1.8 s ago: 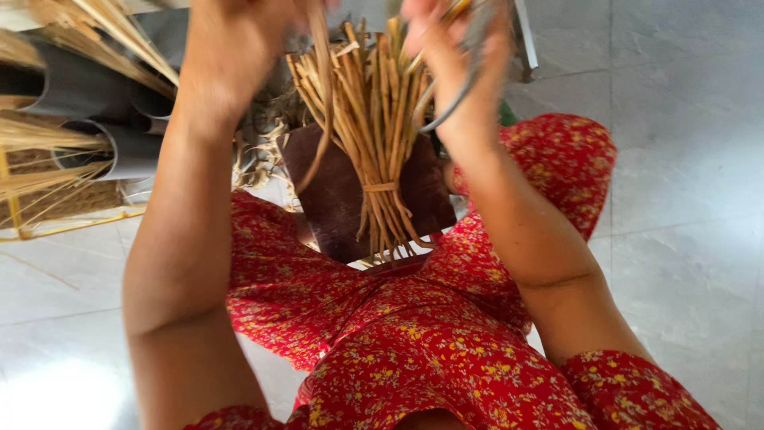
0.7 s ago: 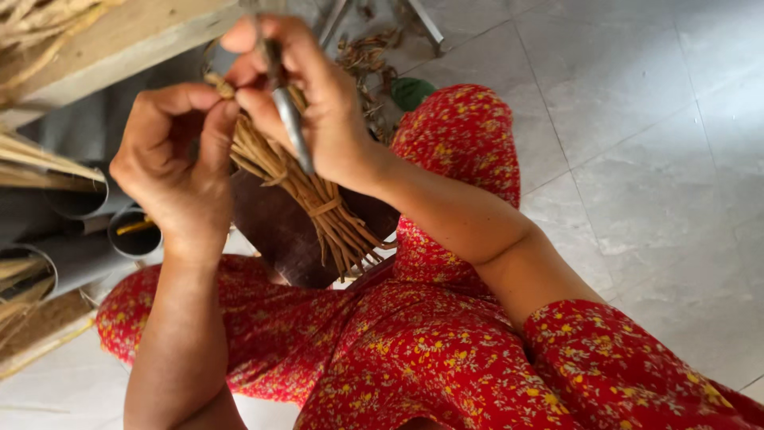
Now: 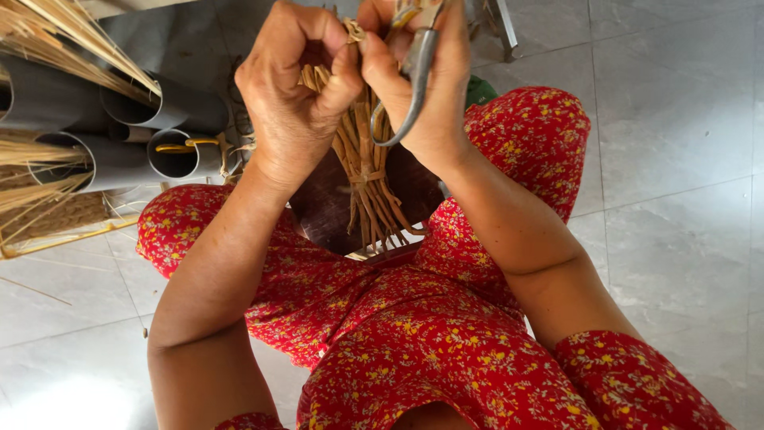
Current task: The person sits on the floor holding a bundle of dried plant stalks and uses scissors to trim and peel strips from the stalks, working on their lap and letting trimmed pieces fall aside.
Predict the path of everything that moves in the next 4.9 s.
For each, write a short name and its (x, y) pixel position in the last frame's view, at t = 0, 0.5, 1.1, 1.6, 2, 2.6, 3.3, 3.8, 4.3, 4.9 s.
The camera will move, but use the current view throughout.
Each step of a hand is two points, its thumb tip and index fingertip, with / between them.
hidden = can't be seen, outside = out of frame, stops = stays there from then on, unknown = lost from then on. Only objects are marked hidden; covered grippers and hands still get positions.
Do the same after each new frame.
metal scissors with grey handles: (418, 48) (439, 48) (424, 54) (456, 52) (408, 59) (425, 55) (414, 50) (415, 56) (399, 63) (410, 53)
dried plant stalk split into strips: (353, 33) (361, 26) (353, 40) (358, 30) (342, 27) (342, 30) (193, 86) (266, 76) (329, 67) (329, 66)
left hand: (359, 35)/(337, 50) (347, 25)/(332, 19) (353, 37)/(336, 54) (342, 26)/(338, 23) (327, 30)/(324, 24) (309, 7)/(317, 11) (296, 11)/(304, 7) (322, 17)/(321, 23) (313, 19)/(311, 22) (325, 11)/(335, 22)
right hand: (371, 44)/(396, 23) (374, 28)/(408, 7) (373, 31)/(399, 13) outside/(407, 7) (358, 36)/(375, 5) outside/(394, 5) (386, 4)/(383, 2) outside/(382, 4) (360, 20)/(359, 19) (392, 3)/(386, 10)

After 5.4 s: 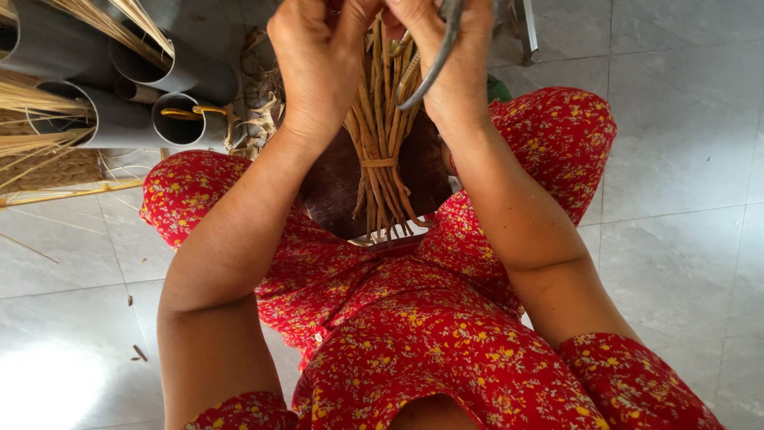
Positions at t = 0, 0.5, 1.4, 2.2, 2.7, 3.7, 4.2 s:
metal scissors with grey handles: (442, 45) (440, 45) (441, 42) (447, 43) (453, 38) (472, 22) (515, 4)
left hand: outside outside/(377, 3) outside/(371, 5) outside outside outside outside
right hand: outside/(396, 0) outside outside outside outside outside outside

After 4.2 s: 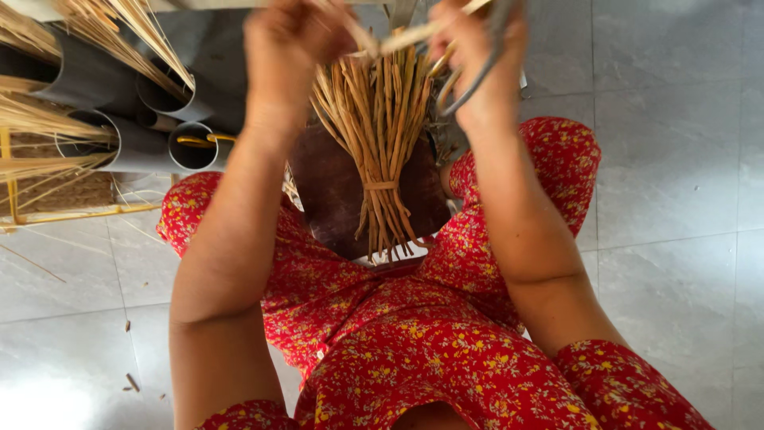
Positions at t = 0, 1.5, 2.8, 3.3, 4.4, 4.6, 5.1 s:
metal scissors with grey handles: (477, 54) (377, 142) (483, 234) (483, 261) (498, 257) stops
dried plant stalk split into strips: (388, 44) (306, 14) (456, 221) (479, 259) (486, 268) stops
left hand: (332, 14)/(332, 1) outside (454, 227)/(453, 220) (477, 258)/(476, 254) (483, 266)/(488, 260) (483, 267)/(487, 259) (485, 273)/(484, 266)
right hand: (445, 14)/(453, 9) (354, 156)/(355, 122) (466, 261)/(487, 216) (465, 285)/(489, 249) (481, 278)/(492, 246) (476, 274)/(492, 247) (479, 268)/(487, 239)

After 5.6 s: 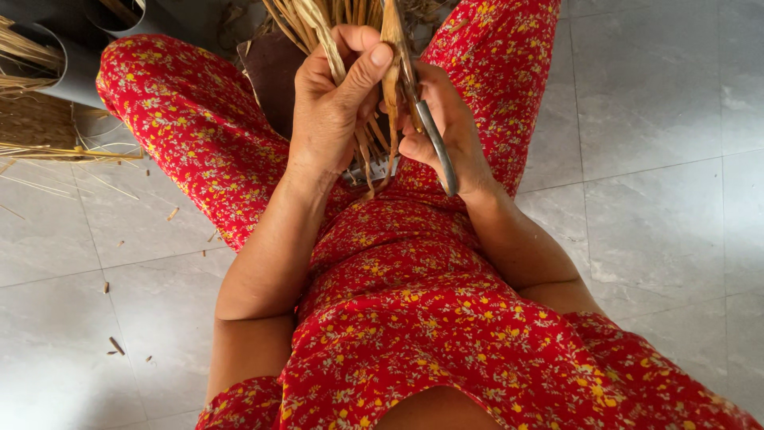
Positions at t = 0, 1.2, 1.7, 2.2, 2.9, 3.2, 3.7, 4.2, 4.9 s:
metal scissors with grey handles: (415, 96) (482, 58) (531, 52) (609, 60) (476, 49) (494, 59) (413, 93) (416, 91) (442, 86)
dried plant stalk split into strips: (390, 72) (397, 70) (406, 77) (272, 109) (405, 100) (401, 87) (386, 70) (395, 72) (404, 80)
left hand: (378, 53)/(379, 49) (408, 65)/(396, 69) (393, 85)/(392, 72) (223, 16)/(232, 39) (429, 82)/(417, 71) (409, 66)/(406, 56) (381, 34)/(370, 39) (388, 38)/(380, 38) (387, 59)/(406, 54)
right hand: (406, 145)/(400, 68) (428, 64)/(472, 13) (513, 5)/outside (586, 14)/outside (430, 52)/(468, 2) (451, 35)/(474, 2) (385, 136)/(396, 62) (388, 130)/(394, 71) (409, 127)/(406, 87)

